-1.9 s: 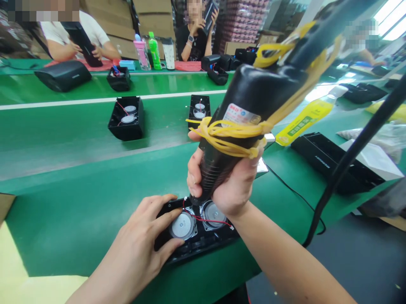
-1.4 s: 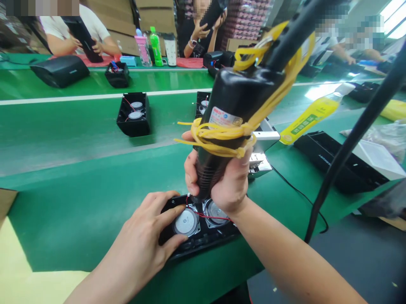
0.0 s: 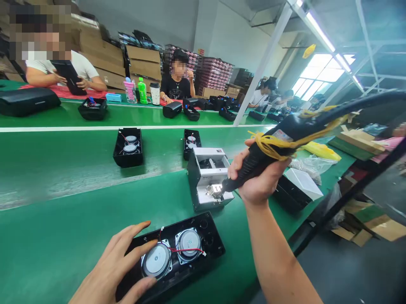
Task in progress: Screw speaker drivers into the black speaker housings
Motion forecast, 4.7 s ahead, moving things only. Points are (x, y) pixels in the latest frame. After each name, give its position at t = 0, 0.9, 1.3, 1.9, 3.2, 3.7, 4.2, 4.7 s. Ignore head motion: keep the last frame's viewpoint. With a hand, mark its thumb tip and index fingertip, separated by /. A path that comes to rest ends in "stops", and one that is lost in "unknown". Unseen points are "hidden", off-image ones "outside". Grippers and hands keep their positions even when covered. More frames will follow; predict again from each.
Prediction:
black electric screwdriver with yellow bands: (270, 150) (262, 154) (259, 155) (262, 155) (126, 218) (119, 200) (124, 201) (129, 203)
black speaker housing with two drivers: (171, 255) (170, 258) (171, 258) (171, 258) (165, 259) (156, 263) (156, 264) (164, 259)
left hand: (146, 270)/(155, 245) (133, 295)/(148, 267) (131, 294)/(148, 268) (130, 295)/(148, 267) outside/(146, 267) (136, 302)/(149, 261) (144, 274)/(126, 232) (152, 275)/(136, 252)
right hand: (294, 155)/(245, 146) (287, 158)/(243, 149) (285, 158)/(242, 150) (290, 159)/(245, 149) unknown

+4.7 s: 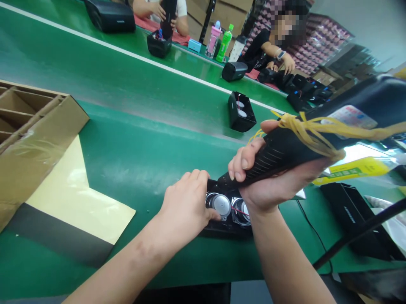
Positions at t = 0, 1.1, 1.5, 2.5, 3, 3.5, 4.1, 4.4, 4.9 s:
black electric screwdriver with yellow bands: (311, 142) (288, 147) (272, 147) outside outside outside outside (405, 208) outside
black speaker housing with two drivers: (228, 209) (230, 211) (228, 212) (224, 209) (229, 208) (220, 207) stops
left hand: (213, 214)/(207, 191) (212, 213)/(205, 190) (212, 210)/(206, 189) (199, 215)/(215, 183) (245, 236)/(261, 207) (236, 230)/(245, 222) (240, 228)/(248, 214) stops
right hand: (368, 140)/(261, 126) (314, 165)/(238, 146) (288, 158)/(232, 150) outside unknown

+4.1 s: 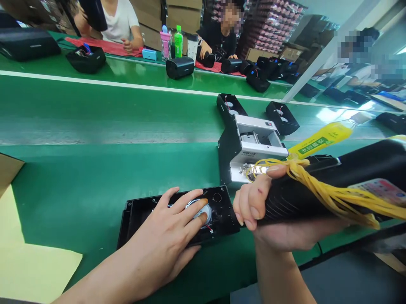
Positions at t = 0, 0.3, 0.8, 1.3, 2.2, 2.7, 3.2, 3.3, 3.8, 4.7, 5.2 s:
black electric screwdriver with yellow bands: (324, 193) (313, 191) (337, 200) (367, 211) outside (334, 260) (243, 236) (238, 234) (229, 241) (212, 257) (221, 266)
left hand: (201, 240)/(210, 220) (202, 243)/(209, 222) (202, 241)/(212, 223) (205, 244)/(213, 221) (194, 246)/(205, 221) (172, 245)/(193, 218) (174, 248)/(192, 218) stops
right hand: (370, 218)/(277, 176) (363, 211)/(269, 177) unknown

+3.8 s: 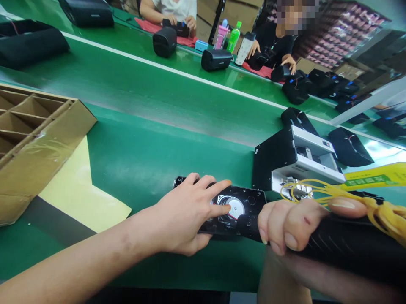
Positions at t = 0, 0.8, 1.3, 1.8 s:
black electric screwdriver with yellow bands: (352, 243) (341, 251) (338, 263) hidden
left hand: (211, 232)/(229, 210) (213, 233)/(228, 213) (212, 235)/(228, 213) (202, 223)/(235, 213)

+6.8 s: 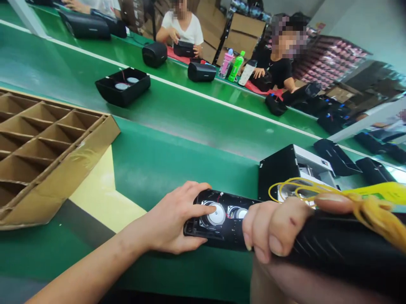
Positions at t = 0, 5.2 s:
black speaker housing with two drivers: (225, 220) (196, 73)

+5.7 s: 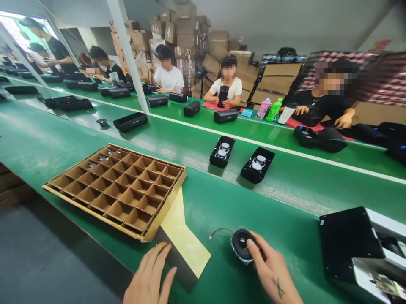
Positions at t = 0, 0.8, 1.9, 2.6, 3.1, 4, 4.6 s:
round speaker driver with red wire: (243, 245) (245, 231) stops
yellow backing sheet with black foam strips: (181, 249) (200, 272) (203, 266) (198, 249) (190, 240) (185, 239) (185, 239)
thin black foam strip: hidden hidden hidden hidden hidden (215, 253) (271, 233)
left hand: (174, 265)/(175, 247) (179, 251)/(179, 235) (179, 244)/(179, 252) (170, 230)/(169, 228) (147, 229)/(148, 228) (214, 245)/(212, 254) (248, 226)/(250, 216)
right hand: (247, 239)/(242, 236) (195, 250)/(192, 249) (185, 248)/(183, 254) unknown

